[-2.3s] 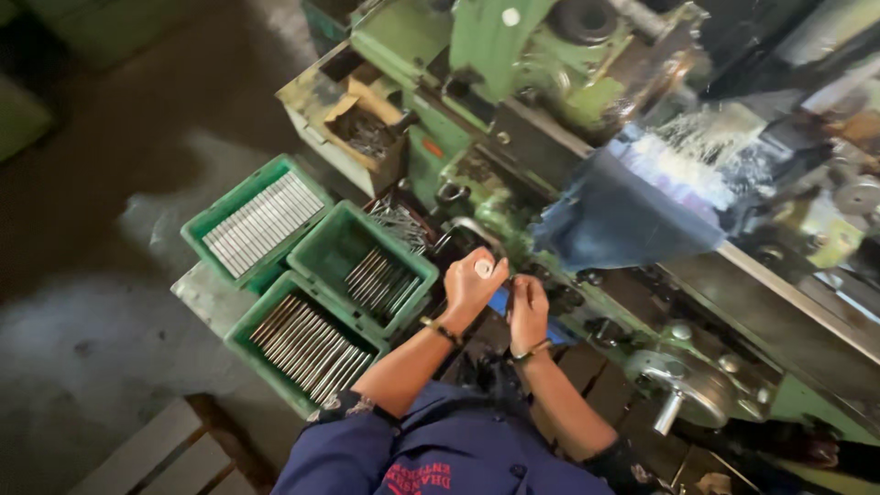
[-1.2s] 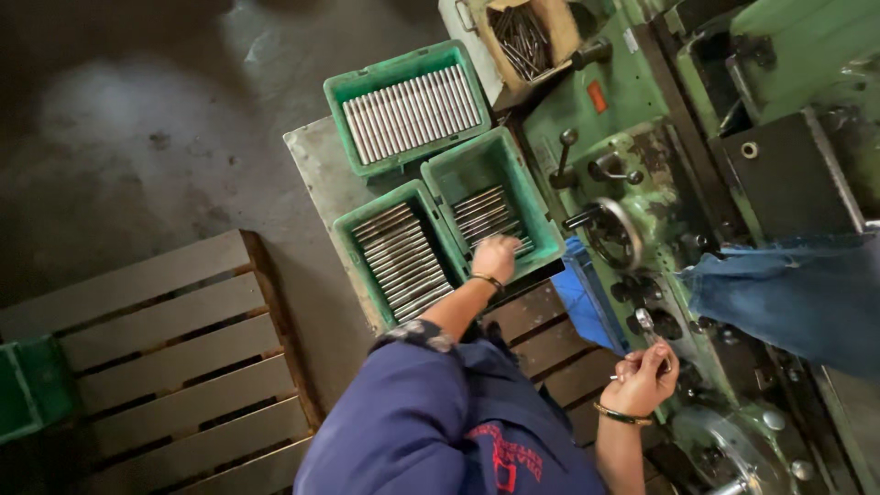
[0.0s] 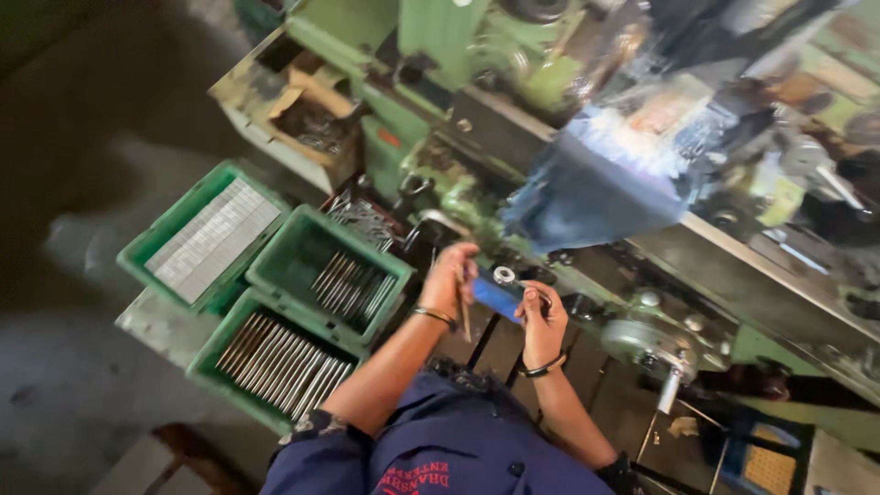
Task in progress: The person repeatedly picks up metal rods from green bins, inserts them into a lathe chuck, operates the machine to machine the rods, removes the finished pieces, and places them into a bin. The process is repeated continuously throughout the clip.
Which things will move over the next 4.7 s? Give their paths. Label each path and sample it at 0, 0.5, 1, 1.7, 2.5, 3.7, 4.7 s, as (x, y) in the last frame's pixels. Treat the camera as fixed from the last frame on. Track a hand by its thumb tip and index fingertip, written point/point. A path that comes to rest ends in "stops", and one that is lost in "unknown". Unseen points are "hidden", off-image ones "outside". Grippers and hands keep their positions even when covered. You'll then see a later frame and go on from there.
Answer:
steel rod: (463, 305) (558, 307) (617, 320) (616, 355) (649, 369) (609, 334) (604, 229)
ring-shaped drive dog clamp: (505, 276) (567, 296) (621, 309) (638, 316) (655, 323) (612, 302) (582, 194)
left hand: (454, 251)/(470, 252) (554, 273)/(578, 290) (622, 294)/(628, 309) (656, 313)/(643, 320) (688, 327)/(668, 333) (634, 303)/(621, 305) (607, 218)/(595, 203)
right hand: (530, 291)/(524, 286) (593, 319)/(588, 310) (647, 331)/(635, 320) (686, 338)/(689, 331) (691, 328)/(698, 322) (652, 303)/(647, 305) (873, 266)/(856, 261)

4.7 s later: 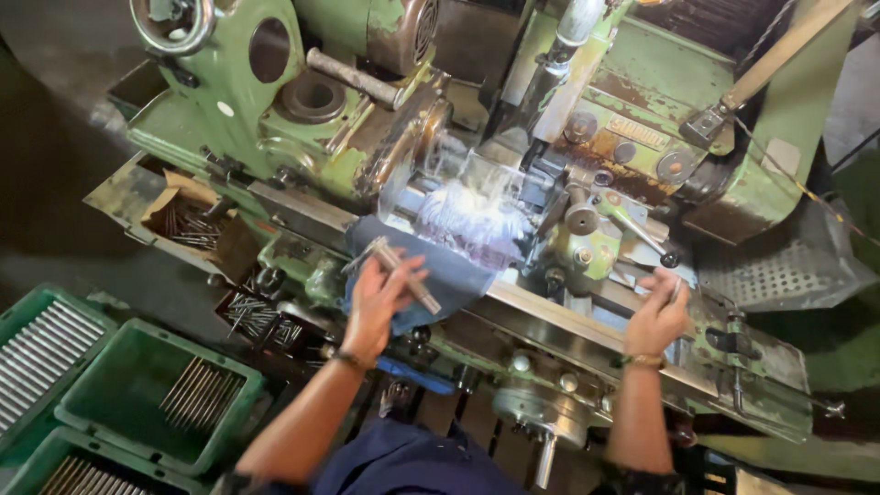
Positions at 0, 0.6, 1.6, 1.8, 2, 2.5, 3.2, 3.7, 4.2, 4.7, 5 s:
steel rod: (408, 279) (504, 169) (488, 175) (488, 177) (489, 176) (487, 175) (474, 176) (472, 174) (478, 161) (489, 156) (495, 160)
steel rod: hidden (502, 169) (502, 169) (502, 169) (502, 169) (502, 169) (488, 168) (488, 170) (474, 181) (481, 190) (485, 192)
ring-shaped drive dog clamp: (380, 249) hidden hidden hidden hidden hidden hidden hidden (463, 149) stops
tailstock lever with black knob: (639, 234) (623, 227) (619, 231) (620, 232) (621, 232) (621, 231) (612, 230) (612, 231) (619, 232) (618, 233) (624, 224)
left hand: (404, 269)/(401, 255) (505, 171)/(508, 181) (498, 180)/(500, 184) (498, 181)/(499, 185) (498, 180)/(499, 184) (496, 179)/(496, 184) (487, 173)/(484, 178) stops
right hand: (663, 279)/(653, 276) (644, 252)/(651, 248) (644, 259)/(649, 257) (644, 261)/(650, 258) (644, 260)/(650, 259) (643, 259)/(650, 257) (635, 257)/(641, 269) (635, 260)/(642, 270) (640, 260)/(646, 271) (637, 260)/(643, 271) (645, 250)/(650, 241)

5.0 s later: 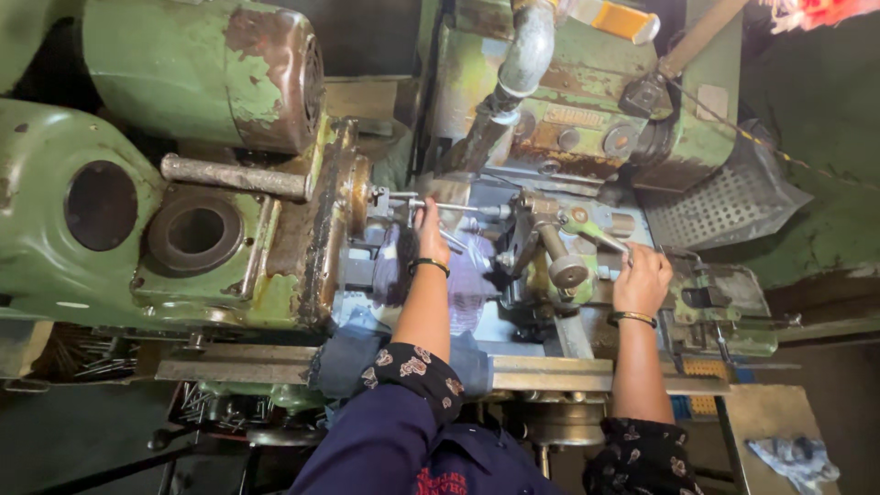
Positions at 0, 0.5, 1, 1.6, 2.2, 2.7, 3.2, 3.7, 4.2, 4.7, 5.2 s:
steel rod: (444, 238) (439, 230) (459, 374) (450, 487) outside (442, 470) (448, 471) (404, 443) (416, 467) (468, 482) outside
ring-shaped drive dog clamp: hidden hidden (422, 332) (414, 460) (382, 490) (406, 485) hidden hidden hidden (431, 470) hidden
flat metal snap gauge: hidden hidden hidden hidden hidden (486, 431) (470, 458) (460, 429) (439, 447) (502, 448) (517, 466)
tailstock lever with black knob: (605, 239) (627, 243) stops
left hand: (431, 198)/(433, 196) (427, 200)/(420, 199) (441, 339)/(431, 319) (421, 466)/(401, 443) (382, 487)/(368, 469) (392, 462)/(386, 444) (433, 452)/(437, 441) (346, 415)/(353, 397) (385, 433)/(392, 421) (410, 445)/(416, 451) (483, 470)/(473, 474)
right hand: (629, 256)/(630, 245) (738, 412)/(725, 399) (597, 383)/(603, 376) (504, 354)/(492, 340) (488, 384)/(486, 362) (488, 443)/(480, 425) (465, 464)/(462, 440) (457, 443)/(456, 416) (436, 451)/(434, 423) (500, 457)/(501, 427) (517, 475)/(516, 447)

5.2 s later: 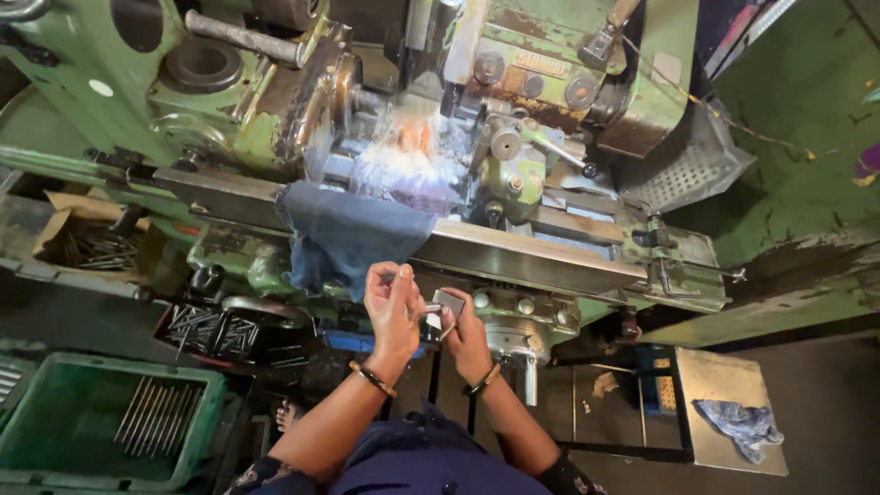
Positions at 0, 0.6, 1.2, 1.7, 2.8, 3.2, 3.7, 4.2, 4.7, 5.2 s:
steel rod: (424, 308) (407, 317) (334, 292) (394, 308) (264, 330) (341, 306) (411, 332) (380, 340) (315, 322) (216, 373)
ring-shaped drive dog clamp: hidden hidden hidden hidden (251, 318) (352, 313) (410, 331) (386, 329) (341, 309) (363, 280)
left hand: (408, 271)/(401, 278) (417, 281)/(407, 286) (352, 252)/(342, 258) (398, 273)/(390, 281) (265, 314)/(237, 308) (363, 305)/(355, 306) (427, 324)/(416, 324) (408, 316)/(389, 331) (355, 300)/(345, 308) (250, 368)/(253, 356)
right hand: (445, 310)/(448, 292) (439, 316)/(439, 298) (433, 317)/(433, 298) (422, 313)/(426, 296) (422, 257)/(435, 255) (384, 310)/(378, 321) (441, 318)/(430, 331) (418, 314)/(412, 330) (370, 304)/(368, 310) (383, 283)/(383, 285)

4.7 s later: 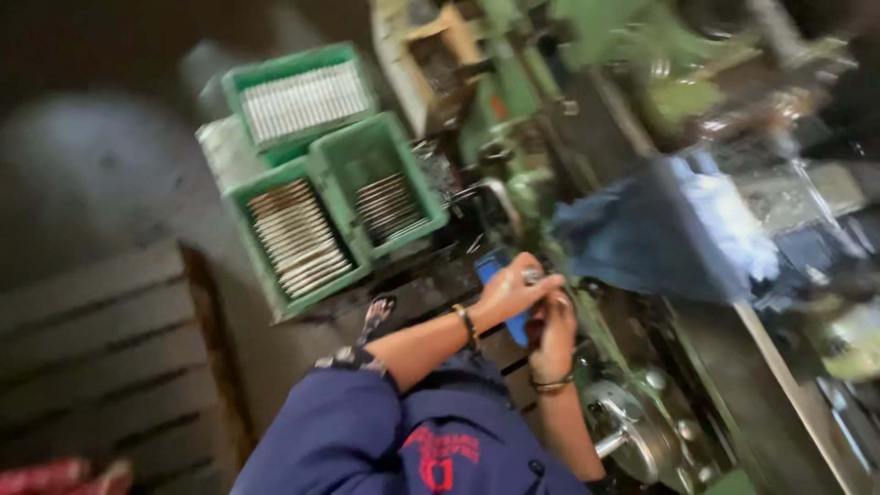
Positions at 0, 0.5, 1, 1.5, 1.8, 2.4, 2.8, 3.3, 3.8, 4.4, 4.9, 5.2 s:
steel rod: (531, 278) (406, 226) (407, 228) (393, 221) stops
steel rod: hidden hidden hidden (306, 219) (303, 209) (475, 245) (554, 292) (575, 333) (599, 330) (579, 370) (587, 385) (592, 393)
ring-shaped drive dog clamp: (532, 278) (563, 273) (545, 283) (498, 223) (501, 219) (533, 244) (570, 288) (590, 329) (609, 368) (618, 364) (618, 363) (619, 370)
left hand: (554, 285)/(534, 279) (415, 239)/(423, 233) (422, 240)/(429, 232) (312, 235)/(306, 224) (309, 218)/(306, 214) (485, 184)/(497, 206) (568, 264)/(586, 290) (597, 298)/(594, 338) (632, 349)/(620, 356) (625, 331)/(612, 365) (640, 368)/(619, 379) (649, 391)/(630, 385)
right hand: (556, 297)/(546, 299) (578, 292)/(574, 293) (556, 298)/(555, 303) (518, 233)/(516, 238) (521, 231)/(516, 234) (553, 269)/(550, 264) (577, 316)/(576, 311) (593, 357)/(598, 351) (622, 387)/(600, 386) (632, 393)/(647, 392) (641, 396)/(651, 394) (653, 398)/(659, 396)

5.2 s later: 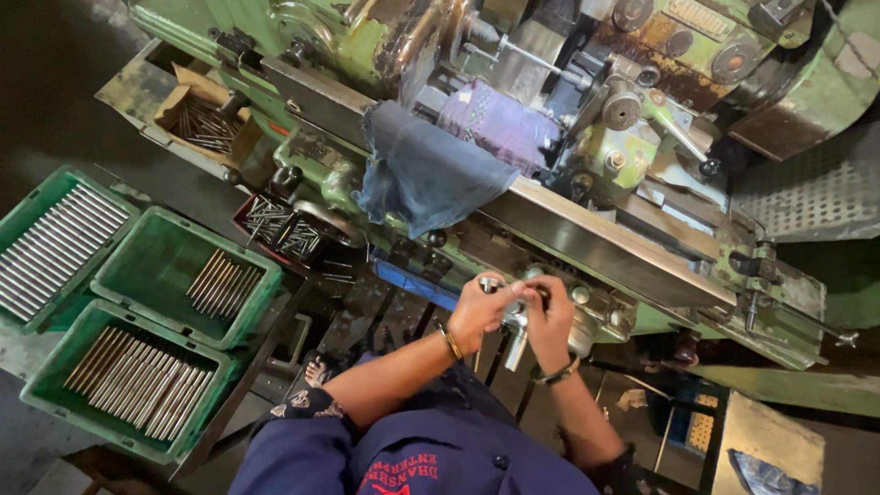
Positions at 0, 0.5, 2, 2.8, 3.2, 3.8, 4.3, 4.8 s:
steel rod: (532, 58) (532, 58) (532, 58) (512, 79) (505, 96) (505, 98) (528, 98) (532, 78)
steel rod: (481, 319) (498, 292) (516, 51) (507, 73) (511, 63) (515, 58) (529, 53) (529, 53)
ring-shaped drive dog clamp: (503, 44) (503, 44) (503, 44) (487, 64) (484, 70) (480, 77) (493, 77) (498, 49)
ring-shaped drive dog clamp: (490, 285) (507, 276) (488, 26) (485, 37) (484, 43) (486, 42) (498, 39) (498, 39)
tailstock lever with black knob: (682, 140) (682, 140) (646, 156) (646, 155) (648, 154) (649, 154) (678, 142) (663, 136)
left hand: (519, 286)/(506, 291) (532, 287)/(517, 281) (509, 55)/(511, 68) (505, 72)/(505, 79) (504, 72)/(503, 78) (503, 72)/(504, 78) (521, 67)/(525, 74) (509, 57)/(505, 52)
right hand: (527, 288)/(533, 283) (546, 291)/(561, 286) (665, 171)/(670, 178) (659, 171)/(666, 180) (660, 168)/(667, 172) (664, 170)/(669, 176) (705, 164)/(704, 158) (637, 312)/(639, 308)

